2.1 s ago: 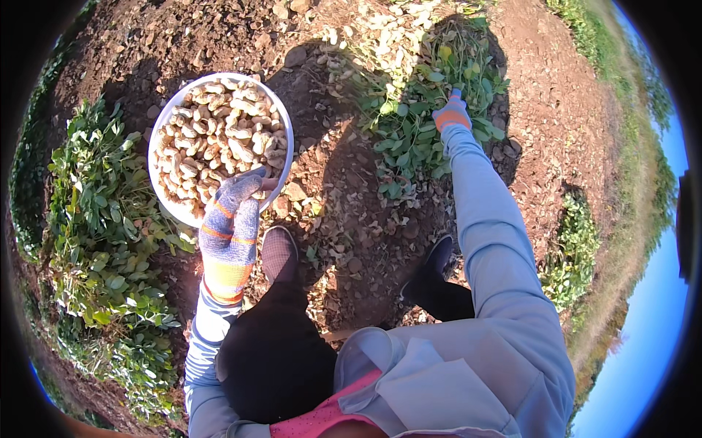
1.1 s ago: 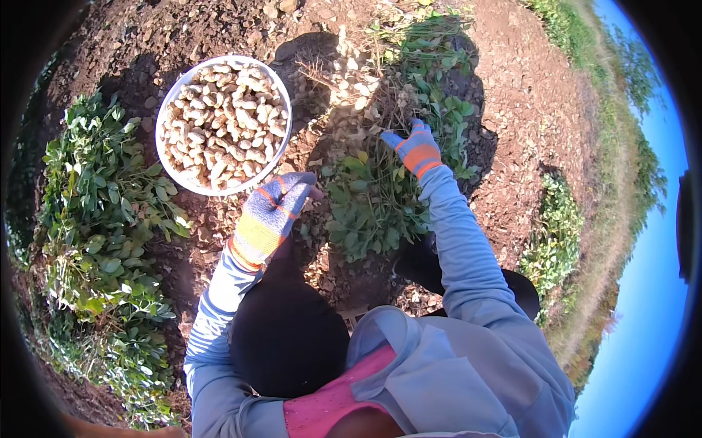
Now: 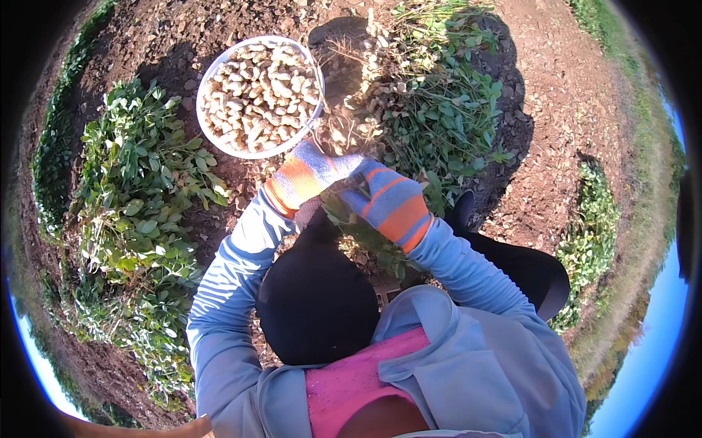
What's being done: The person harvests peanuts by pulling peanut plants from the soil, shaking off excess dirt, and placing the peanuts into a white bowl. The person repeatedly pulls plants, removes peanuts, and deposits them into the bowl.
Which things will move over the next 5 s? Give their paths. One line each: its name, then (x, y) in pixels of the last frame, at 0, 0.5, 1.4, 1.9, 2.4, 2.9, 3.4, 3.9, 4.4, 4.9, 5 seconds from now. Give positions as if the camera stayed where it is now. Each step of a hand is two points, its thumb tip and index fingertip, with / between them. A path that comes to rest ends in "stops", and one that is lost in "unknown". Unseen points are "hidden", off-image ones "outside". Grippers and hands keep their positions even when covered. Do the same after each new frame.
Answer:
leafy peanut plant with pods: (356, 175) (341, 194) (312, 188) (268, 209) (253, 222) (265, 218) (263, 220) (272, 213) (248, 226) (250, 216) (253, 214)
left hand: (360, 163)/(353, 133) (336, 184)/(339, 142) (302, 172)/(301, 142) (257, 187)/(252, 172) (231, 188)/(248, 199) (242, 183)/(263, 190) (235, 191)/(262, 193) (264, 206)/(270, 193) (218, 207)/(241, 207) (245, 198)/(247, 192) (264, 198)/(257, 191)
right hand: (345, 198)/(362, 173) (361, 89)/(332, 102) (301, 177)/(296, 123) (231, 177)/(227, 171) (220, 178)/(210, 171) (237, 162)/(228, 153) (241, 105)/(231, 79) (232, 172)/(217, 162) (227, 152)/(224, 159) (231, 141)/(222, 131) (227, 153)/(224, 144)

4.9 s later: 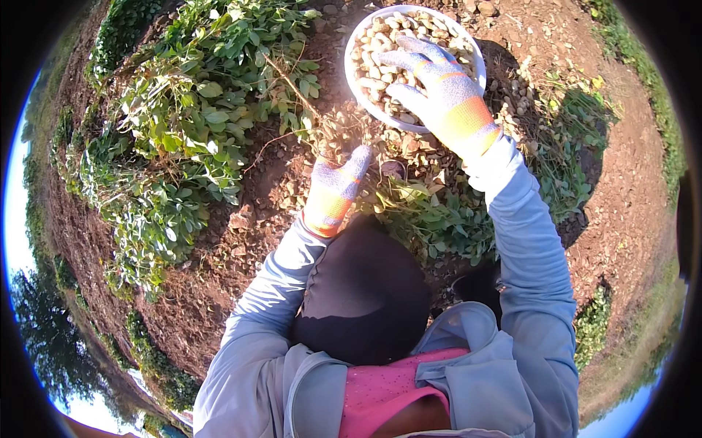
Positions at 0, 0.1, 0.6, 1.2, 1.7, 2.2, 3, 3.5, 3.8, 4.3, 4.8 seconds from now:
leafy peanut plant with pods: (373, 175) (374, 174) (372, 169) (365, 184) (353, 185) (335, 188) (202, 116) (221, 84) stops
thin leafy peanut stem: hidden hidden hidden hidden hidden hidden hidden (434, 181) (424, 187) (525, 237) hidden
left hand: (363, 151)/(364, 146) (380, 162)/(373, 151) (363, 155)/(365, 152) (350, 172)/(350, 150) (297, 138)/(346, 140) (268, 131)/(302, 137) (120, 108)/(121, 102) (335, 147)/(341, 127) (351, 164)/(343, 155) (290, 185)/(288, 170) (416, 186)/(420, 164)
right hand: (396, 91)/(392, 75) (389, 100)/(388, 90) (366, 130)/(366, 115) (401, 90)/(403, 63) (356, 147)/(342, 143) (381, 220)/(384, 189) (485, 136)/(471, 125) (489, 165)/(483, 156) (475, 191)/(471, 187) (537, 175)/(537, 162) (568, 161)/(572, 139)

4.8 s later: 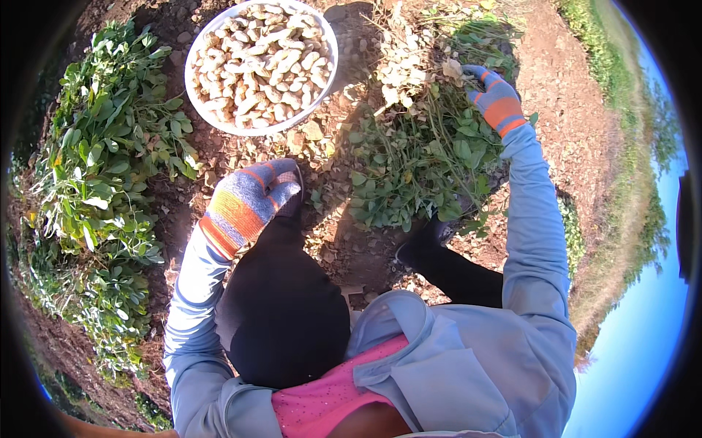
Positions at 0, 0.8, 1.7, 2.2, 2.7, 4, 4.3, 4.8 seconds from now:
peanut plant bunch with long roots: (417, 126) (382, 191) (383, 191) (368, 173) (271, 146) (157, 199) (172, 178) (188, 166)
left hand: (291, 189)/(290, 164) (390, 165)/(392, 151) (374, 174)/(363, 164) (362, 141)/(346, 166) (290, 144)/(282, 92) (163, 166)/(165, 141) (176, 143)/(178, 138) (195, 138)/(201, 123)
right hand: (469, 91)/(466, 67) (387, 196)/(393, 172) (386, 173)/(395, 145) (375, 190)/(359, 179) (283, 183)/(286, 172) (135, 129)/(128, 123) (146, 99)/(163, 96) (187, 97)/(183, 84)

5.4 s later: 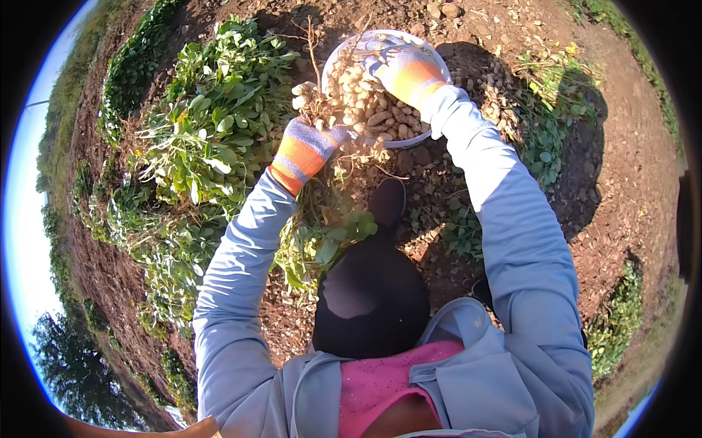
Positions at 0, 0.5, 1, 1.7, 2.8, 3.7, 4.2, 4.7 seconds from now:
peanut plant bunch with long roots: (327, 153) (327, 156) (324, 161) (306, 173) (317, 182) (299, 198) (316, 187) (318, 185)
left hand: (345, 130)/(346, 126) (339, 128)/(340, 122) (342, 134)/(345, 127) (329, 145)/(331, 138) (332, 179)/(341, 163) (291, 186)/(314, 174) (319, 169)/(329, 156) (322, 160)/(331, 151)
right hand: (386, 66)/(385, 62) (345, 105)/(361, 87) (408, 69)/(393, 78) (380, 96)/(384, 93) (309, 124)/(302, 118) (295, 145)/(292, 143) (312, 106)/(312, 124) (307, 98)/(308, 115)

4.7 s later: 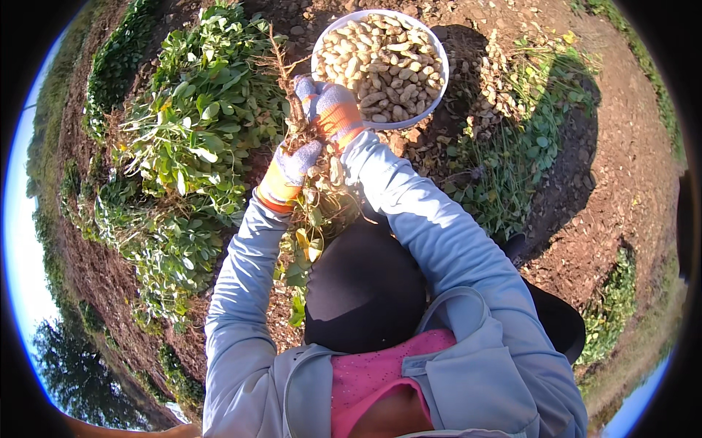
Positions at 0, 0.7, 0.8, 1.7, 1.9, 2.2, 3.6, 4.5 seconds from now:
peanut plant bunch with long roots: (309, 170) (295, 180) (296, 180) (284, 178) (283, 184) (288, 186) (313, 205) (288, 194)
left hand: (313, 144)/(323, 134) (309, 150)/(313, 152) (309, 150)/(313, 153) (284, 143)/(293, 138) (285, 146)/(296, 140) (296, 151)/(301, 144) (341, 185)/(351, 175) (304, 168)/(308, 160)
right hand: (297, 79)/(298, 97) (384, 20)/(387, 15) (385, 20)/(388, 15) (356, 127)/(353, 105) (314, 150)/(307, 131) (317, 134)/(312, 137) (346, 206)/(357, 192) (397, 65)/(390, 53)

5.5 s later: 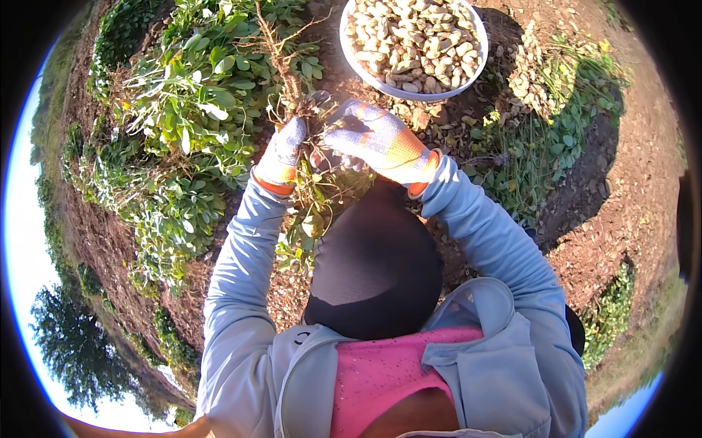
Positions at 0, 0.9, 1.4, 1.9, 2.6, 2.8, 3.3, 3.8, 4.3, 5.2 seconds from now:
peanut plant bunch with long roots: (307, 153) (307, 159) (281, 157) (259, 170) (276, 165) (274, 171) (276, 186) (220, 200) (150, 184) hidden
leafy peanut plant with pods: hidden hidden hidden hidden hidden hidden hidden (512, 150) (512, 150) (568, 183)
left hand: (299, 116)/(325, 102) (310, 126)/(323, 118) (271, 123)/(295, 114) (214, 122)/(257, 120) (235, 122)/(293, 118) (228, 129)/(288, 141) (237, 172)/(285, 170) (206, 169)/(204, 155) (176, 144)/(178, 131) (383, 144)/(385, 138)
right hand: (332, 138)/(331, 130) (340, 129)/(335, 130) (365, 118)/(366, 103) (384, 69)/(370, 61) (347, 157)/(353, 160) (409, 58)/(406, 85) (362, 94)/(356, 90) (423, 137)/(414, 141) (539, 139)/(540, 129) (583, 182)/(577, 173)

